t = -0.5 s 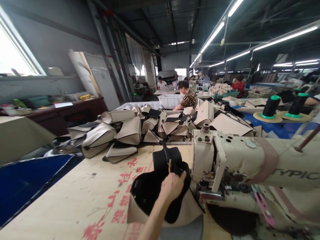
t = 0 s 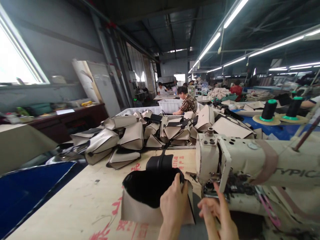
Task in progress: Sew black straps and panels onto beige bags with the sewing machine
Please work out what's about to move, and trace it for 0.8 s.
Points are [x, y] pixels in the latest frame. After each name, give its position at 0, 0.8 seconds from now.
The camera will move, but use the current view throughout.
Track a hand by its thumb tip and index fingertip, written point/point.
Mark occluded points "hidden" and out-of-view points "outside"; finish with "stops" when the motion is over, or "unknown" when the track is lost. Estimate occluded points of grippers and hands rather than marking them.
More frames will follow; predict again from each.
beige bag with black lining and strap: [153, 195] [126, 203]
left hand: [184, 186]/[179, 176] [161, 194]/[166, 181]
right hand: [204, 205]/[214, 184] [187, 208]/[183, 191]

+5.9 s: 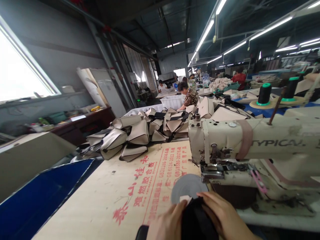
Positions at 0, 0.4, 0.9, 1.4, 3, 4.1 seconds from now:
beige bag with black lining and strap: [193, 223] [193, 221] [200, 218] [202, 216] [198, 224] [179, 229]
right hand: [206, 203]/[197, 193] [205, 195]/[196, 188] [201, 207]/[199, 204] [201, 211]/[210, 218] [200, 204]/[196, 200] [199, 198]/[203, 207]

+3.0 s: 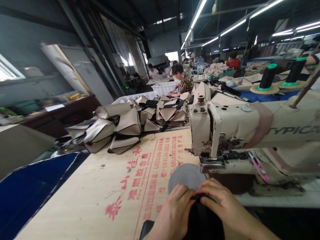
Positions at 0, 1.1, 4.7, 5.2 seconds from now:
beige bag with black lining and strap: [200, 223] [178, 231] hidden [161, 188]
left hand: [191, 200]/[200, 199] [183, 207]/[200, 205] unknown
right hand: [201, 201]/[195, 196] [199, 193]/[203, 202] unknown

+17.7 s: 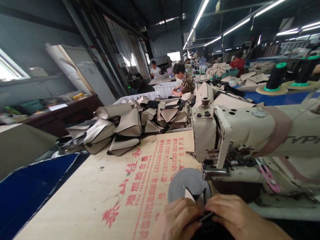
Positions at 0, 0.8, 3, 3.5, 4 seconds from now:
beige bag with black lining and strap: [205, 221] [204, 223] [181, 195] [173, 200] [164, 205]
left hand: [197, 225]/[202, 216] [198, 213]/[207, 205] unknown
right hand: [217, 218]/[205, 216] [214, 211]/[216, 222] [204, 181]/[197, 175] unknown

